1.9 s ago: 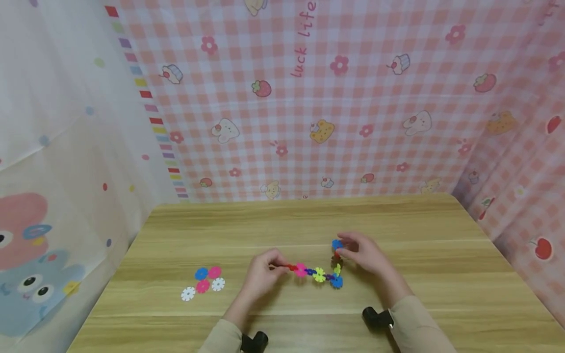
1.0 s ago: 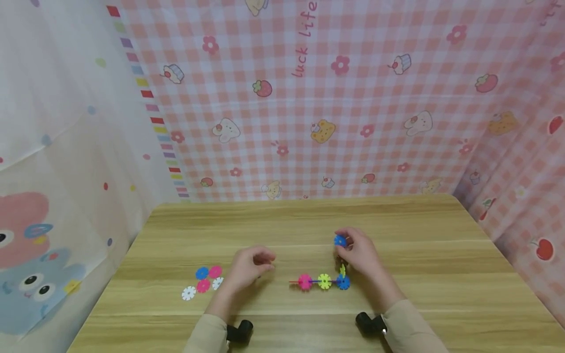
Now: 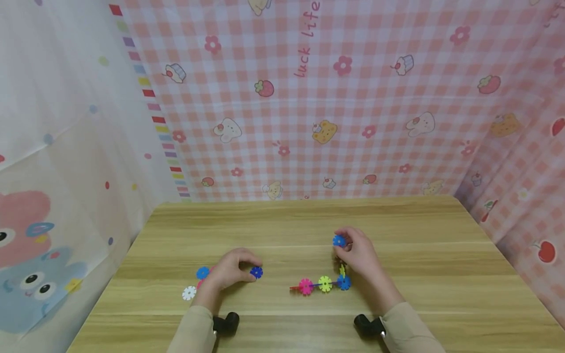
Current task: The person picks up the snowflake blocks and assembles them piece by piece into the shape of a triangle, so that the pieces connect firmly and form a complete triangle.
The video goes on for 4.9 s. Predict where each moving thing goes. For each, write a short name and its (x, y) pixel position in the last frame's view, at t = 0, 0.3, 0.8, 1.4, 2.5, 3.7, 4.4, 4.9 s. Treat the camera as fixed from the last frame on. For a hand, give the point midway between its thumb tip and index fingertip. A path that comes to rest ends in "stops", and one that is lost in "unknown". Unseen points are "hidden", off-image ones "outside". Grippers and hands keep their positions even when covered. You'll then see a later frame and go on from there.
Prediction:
multicolored snowflake block assembly: (326, 283) (326, 285) (323, 282) (317, 281) stops
dark blue snowflake block: (256, 272) (256, 272) (272, 259) (312, 240) (321, 240) stops
left hand: (260, 267) (258, 268) (271, 253) (306, 236) (318, 237) stops
right hand: (332, 238) (331, 238) (330, 237) (326, 236) (326, 237) (327, 234) (328, 235) (319, 239)

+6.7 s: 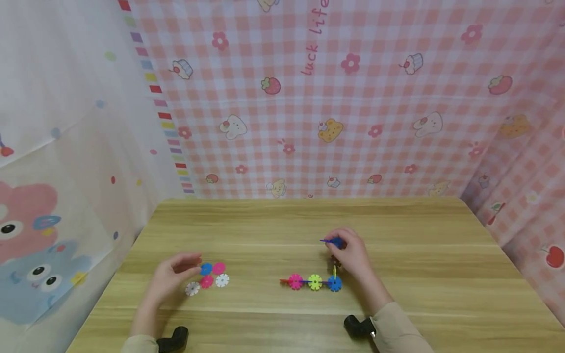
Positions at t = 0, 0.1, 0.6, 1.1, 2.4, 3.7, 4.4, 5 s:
white snowflake block: (192, 288) (192, 288) (192, 288) (191, 288) (262, 253) (316, 242) stops
left hand: (204, 258) (201, 263) (197, 281) (197, 283) (261, 248) (312, 239) stops

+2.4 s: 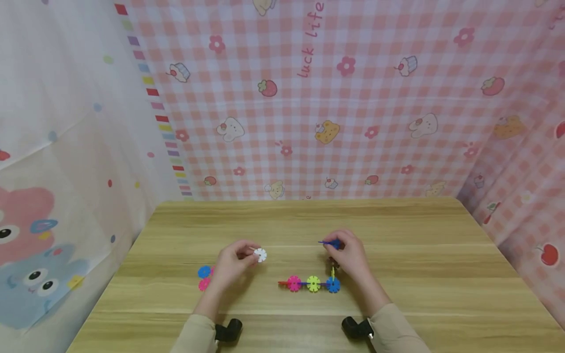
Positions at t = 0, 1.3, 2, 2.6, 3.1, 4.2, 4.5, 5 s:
white snowflake block: (260, 255) (313, 243) stops
left hand: (259, 249) (310, 240) (311, 240) (307, 240) (286, 239) (209, 257) (205, 264) (208, 266)

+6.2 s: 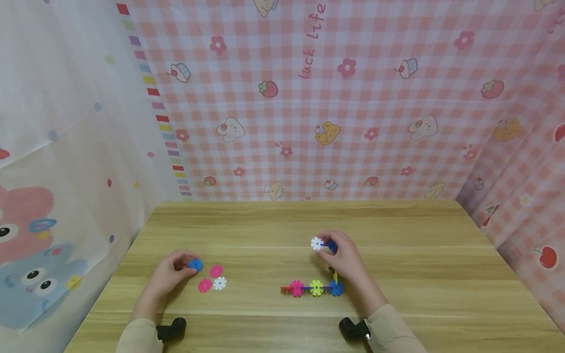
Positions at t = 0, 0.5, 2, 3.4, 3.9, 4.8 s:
light blue snowflake block: (196, 265) (217, 254) (306, 243) stops
left hand: (200, 259) (222, 251) (301, 238) (302, 242) (303, 242) (281, 241)

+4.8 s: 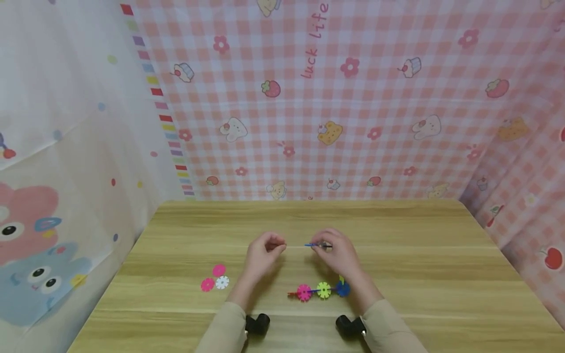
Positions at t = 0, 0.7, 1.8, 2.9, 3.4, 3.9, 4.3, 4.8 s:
pink snowflake block: (207, 284) (207, 284) (207, 284) (205, 276) (231, 261) (275, 254) (293, 247) (304, 245)
left hand: (283, 241) (225, 249) (212, 273) (207, 268) (232, 256) (272, 248) (290, 241) (300, 240)

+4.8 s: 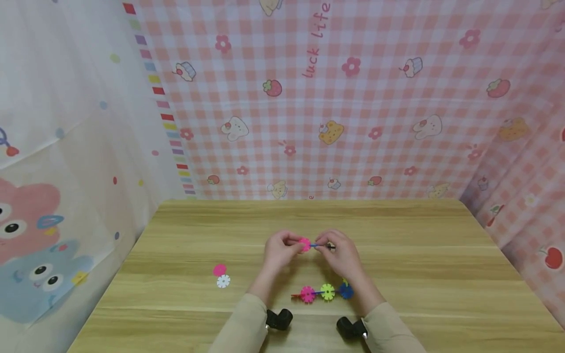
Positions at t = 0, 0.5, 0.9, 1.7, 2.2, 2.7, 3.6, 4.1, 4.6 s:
pink snowflake block: (220, 270) (220, 270) (220, 270) (220, 270) (220, 270) (220, 270) (220, 270) (218, 270) (213, 260)
left hand: (301, 239) (303, 239) (306, 238) (296, 239) (259, 248) (228, 255) (224, 265) (222, 267) (217, 257)

